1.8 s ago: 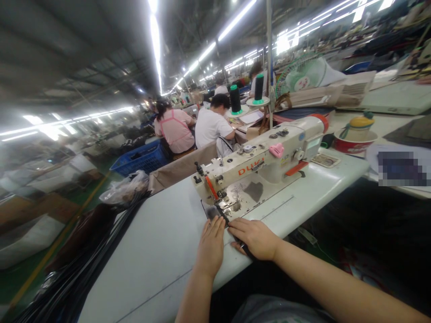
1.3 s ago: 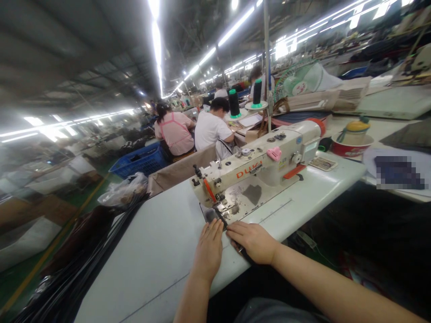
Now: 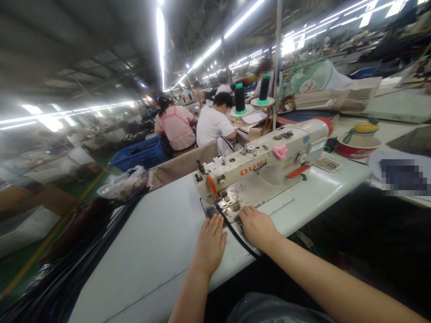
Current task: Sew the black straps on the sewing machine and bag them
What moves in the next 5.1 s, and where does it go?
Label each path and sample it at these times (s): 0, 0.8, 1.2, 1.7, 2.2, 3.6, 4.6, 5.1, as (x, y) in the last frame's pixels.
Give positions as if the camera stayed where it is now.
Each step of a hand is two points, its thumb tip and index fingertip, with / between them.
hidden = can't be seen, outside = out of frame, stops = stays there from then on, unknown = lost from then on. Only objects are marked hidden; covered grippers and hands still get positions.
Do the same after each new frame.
black strap: (236, 235) (237, 237) (244, 250) (233, 235) (226, 224) hidden hidden (201, 198)
small metal thread snips: hidden hidden hidden (264, 199) (250, 149) (260, 215) stops
left hand: (224, 233)/(225, 217) (223, 232)/(225, 218) (224, 232)/(224, 217) (224, 233)/(224, 216) (224, 231)/(223, 217) (211, 225)/(220, 212) (212, 201)/(216, 197) (212, 202)/(215, 198)
right hand: (244, 219)/(239, 218) (242, 213)/(234, 207) (256, 203)/(246, 196) (259, 187)/(249, 180) (240, 151)/(243, 147) (253, 210)/(255, 214) (254, 209)/(257, 217) (253, 210)/(257, 217)

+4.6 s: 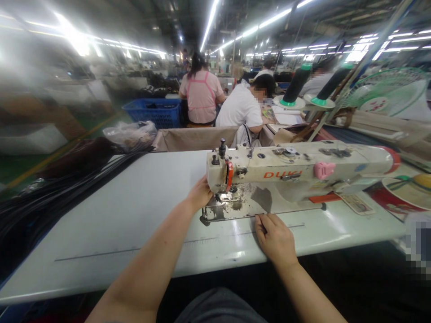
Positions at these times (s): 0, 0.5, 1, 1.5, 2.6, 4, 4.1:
black strap: hidden (204, 180) (197, 171) (192, 172) (184, 204) (167, 242) (166, 250)
left hand: (214, 188)/(220, 186) (214, 189)/(219, 186) (212, 194)/(214, 193) (209, 200)/(211, 200) (228, 230)/(219, 209) (228, 240)/(220, 214) (228, 241)/(221, 214)

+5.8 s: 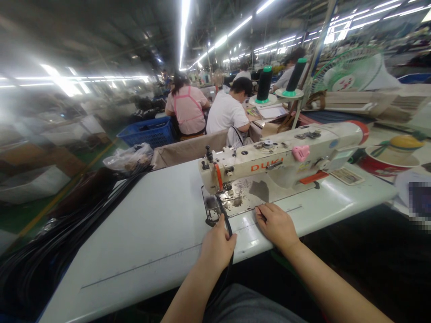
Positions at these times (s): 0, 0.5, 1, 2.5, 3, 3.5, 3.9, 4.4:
black strap: (228, 267) (235, 260) (236, 252) (228, 233) (227, 230) (228, 233) (228, 238) (225, 234)
small metal thread snips: (262, 214) (261, 214) (261, 213) (243, 253) (236, 251) (280, 240) (332, 238) outside
left hand: (233, 234)/(222, 214) (234, 233)/(221, 214) (233, 232)/(222, 214) (222, 259)/(221, 272) (228, 267)/(227, 280) outside (225, 263)/(227, 239) (222, 220)/(223, 211)
right hand: (259, 209)/(259, 215) (258, 209)/(259, 214) (259, 209)/(259, 215) (244, 255)/(240, 250) (240, 253)/(242, 255) (277, 236)/(288, 252) (333, 237)/(328, 241) outside

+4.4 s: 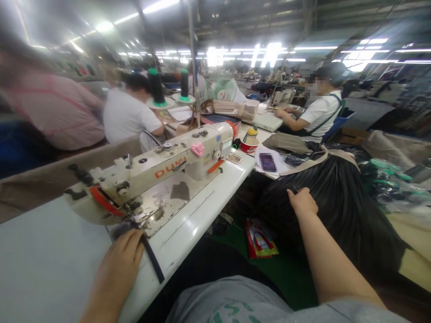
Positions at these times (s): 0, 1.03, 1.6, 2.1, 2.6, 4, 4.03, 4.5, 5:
black strap: (151, 255) (143, 234) (144, 231) hidden hidden hidden hidden hidden (81, 208)
black strap: hidden (268, 200) hidden hidden hidden (138, 236) (138, 236) (138, 233) (130, 238)
small metal thread snips: (294, 189) (278, 194) (262, 195) (248, 192) (233, 188) (160, 238) (159, 238) (159, 237) (154, 235)
left hand: (142, 243)/(143, 231) (143, 244)/(146, 233) (142, 236)/(145, 227) (137, 235)/(140, 225) (135, 235)/(139, 225) (126, 206)/(124, 197) (126, 206)/(124, 197) (125, 207)/(124, 198) (90, 214)/(95, 218)
right hand: (288, 189)/(299, 191) (267, 188)/(265, 193) (250, 195)/(249, 198) unknown

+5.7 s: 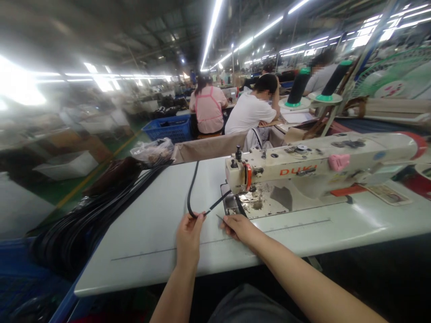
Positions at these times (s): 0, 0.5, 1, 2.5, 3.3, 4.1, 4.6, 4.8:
black strap: (189, 196) (184, 202) (187, 201) hidden hidden hidden hidden hidden
small metal thread snips: (223, 220) (214, 222) (247, 235) hidden (249, 240) (264, 228) stops
left hand: (202, 215)/(199, 214) (198, 230)/(194, 228) (188, 231)/(187, 228) (41, 294)/(40, 294) (238, 220)/(242, 209) stops
right hand: (220, 214)/(221, 227) (214, 218)/(216, 230) (253, 233)/(246, 218) (250, 230)/(245, 217) (253, 237)/(247, 220) (266, 226)/(258, 218) stops

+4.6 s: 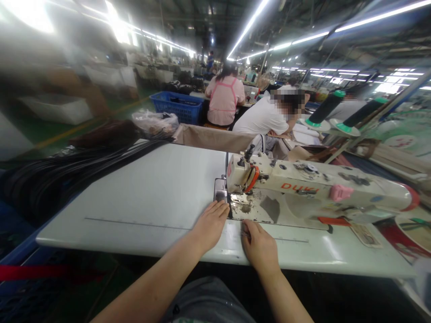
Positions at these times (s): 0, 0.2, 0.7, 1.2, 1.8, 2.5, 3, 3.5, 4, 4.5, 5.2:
black strap: (228, 199) (228, 198) hidden hidden hidden (216, 168) (211, 169) (210, 179) (200, 197) (193, 209) (224, 234)
small metal thread snips: (246, 234) (246, 233) (245, 234) (244, 233) (246, 233) (245, 234) (244, 234) (244, 235) (247, 238) (316, 281) outside
left hand: (220, 217)/(231, 208) (222, 216)/(230, 207) (220, 210)/(230, 203) (219, 205)/(229, 202) (228, 188)/(233, 187) (222, 195)/(225, 195) (221, 199)/(224, 198) (230, 216)/(229, 208) (225, 222)/(228, 212) (225, 224)/(231, 220) (227, 229)/(229, 221)
right hand: (249, 232)/(243, 222) (249, 232)/(243, 223) (249, 233)/(244, 224) (249, 234)/(244, 225) (250, 235)/(244, 228) (249, 235)/(244, 229) (249, 235)/(244, 229) (249, 235)/(244, 228) (250, 238)/(244, 227) (317, 279)/(306, 274) outside

